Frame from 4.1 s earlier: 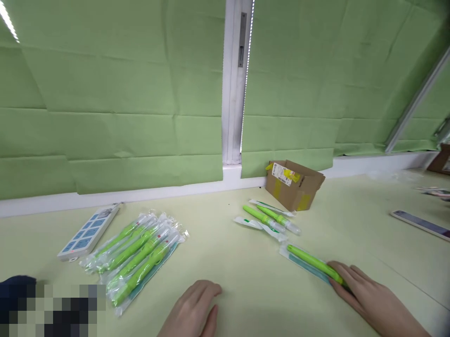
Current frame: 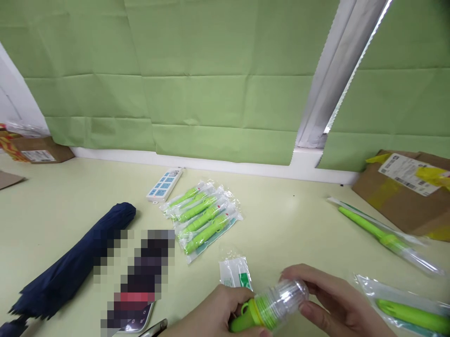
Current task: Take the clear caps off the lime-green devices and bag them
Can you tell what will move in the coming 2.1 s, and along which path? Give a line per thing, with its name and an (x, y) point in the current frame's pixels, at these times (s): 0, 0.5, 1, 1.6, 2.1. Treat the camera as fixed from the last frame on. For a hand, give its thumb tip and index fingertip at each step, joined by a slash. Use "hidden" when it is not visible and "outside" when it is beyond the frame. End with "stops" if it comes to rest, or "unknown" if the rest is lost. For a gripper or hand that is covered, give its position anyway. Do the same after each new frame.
lime-green device body: (246, 318) (248, 319) (249, 319) (257, 322) (239, 315)
clear cap: (285, 299) (287, 298) (290, 298) (312, 273) (293, 260)
white nozzle tip: (276, 303) (277, 305) (280, 303) (280, 296) (256, 277)
yellow ring: (256, 314) (257, 314) (259, 315) (261, 318) (243, 307)
left hand: outside/(266, 329) outside/(267, 331) outside/(265, 332) (262, 335)/(267, 316) (248, 273)/(262, 312)
right hand: (293, 294)/(281, 274) (288, 296)/(280, 284) (289, 304)/(279, 276) (317, 259)/(306, 244) (291, 258)/(287, 246)

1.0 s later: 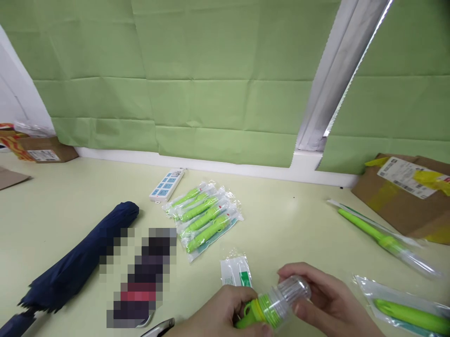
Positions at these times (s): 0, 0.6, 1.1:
lime-green device body: (250, 315) (258, 318) (240, 311)
clear cap: (289, 295) (310, 271) (292, 260)
white nozzle tip: (280, 301) (279, 293) (256, 275)
yellow ring: (259, 312) (261, 315) (243, 304)
left hand: (274, 336)/(265, 328) (262, 330)/(267, 313) (249, 271)/(262, 309)
right hand: (288, 300)/(279, 274) (316, 258)/(305, 244) (290, 258)/(287, 246)

